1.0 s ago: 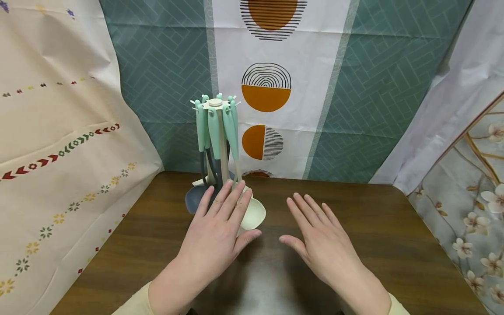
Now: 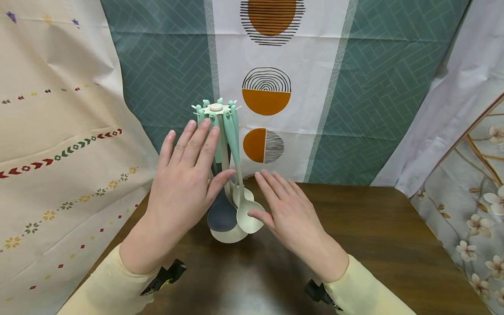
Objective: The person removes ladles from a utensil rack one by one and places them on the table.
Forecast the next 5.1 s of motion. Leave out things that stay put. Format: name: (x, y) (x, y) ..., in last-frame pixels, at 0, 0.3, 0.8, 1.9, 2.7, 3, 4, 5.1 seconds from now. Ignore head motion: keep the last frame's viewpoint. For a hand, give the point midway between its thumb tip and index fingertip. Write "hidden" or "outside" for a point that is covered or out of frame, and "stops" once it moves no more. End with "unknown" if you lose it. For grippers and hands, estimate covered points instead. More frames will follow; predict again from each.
cream ladle with mint handle: (239, 171) (239, 171) (239, 171) (238, 170) (238, 169) (239, 168) (249, 172) (288, 183)
left hand: (222, 150) (219, 135) (218, 123) (217, 120) (214, 120) stops
right hand: (251, 194) (245, 186) (239, 177) (234, 177) (233, 176) (235, 175) (243, 177) (285, 191)

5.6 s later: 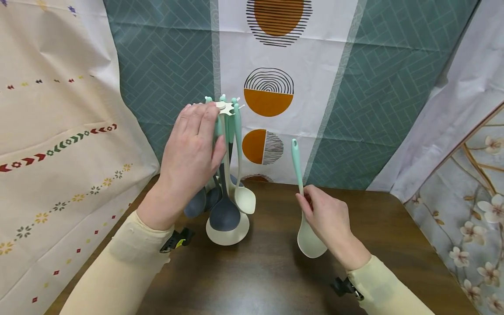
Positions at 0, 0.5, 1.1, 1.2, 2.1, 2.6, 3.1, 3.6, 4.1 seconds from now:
cream ladle with mint handle: (302, 191) (322, 198) (343, 207) (344, 208) (361, 213) (371, 216) (380, 217) (390, 219) (400, 223)
right hand: (298, 199) (319, 205) (339, 212) (341, 213) (359, 219) (369, 223) (379, 224) (390, 226) (400, 230)

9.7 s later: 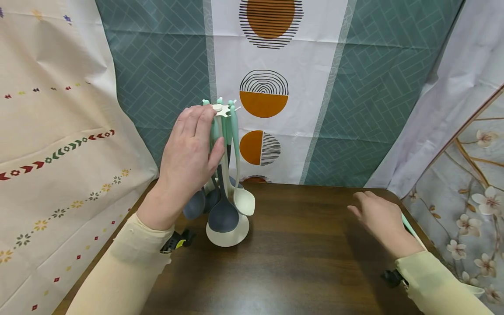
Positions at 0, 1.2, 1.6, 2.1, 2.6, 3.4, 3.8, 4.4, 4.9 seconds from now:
right hand: (350, 203) (267, 193) (253, 184) (243, 173) (237, 168) stops

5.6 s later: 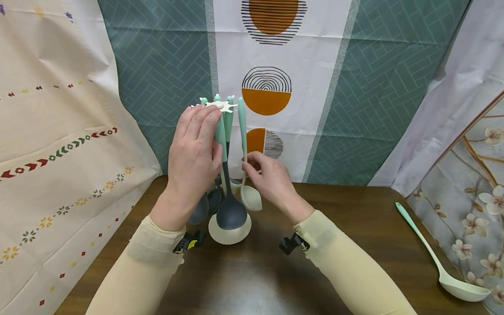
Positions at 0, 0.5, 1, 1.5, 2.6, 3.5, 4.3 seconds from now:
cream ladle with mint handle: (245, 157) (248, 158) (250, 159) (254, 159) (269, 169) (288, 185) (307, 195)
right hand: (241, 164) (243, 164) (244, 165) (249, 166) (265, 174) (283, 190) (303, 199)

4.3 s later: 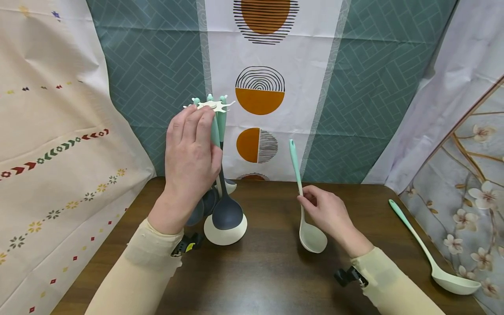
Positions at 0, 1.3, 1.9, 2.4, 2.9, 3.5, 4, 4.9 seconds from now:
cream ladle with mint handle: (302, 194) (326, 211) (338, 214) (348, 214) (360, 215) (370, 220) (378, 224) (385, 230)
right hand: (298, 198) (322, 212) (333, 217) (345, 216) (355, 218) (367, 221) (375, 225) (383, 230)

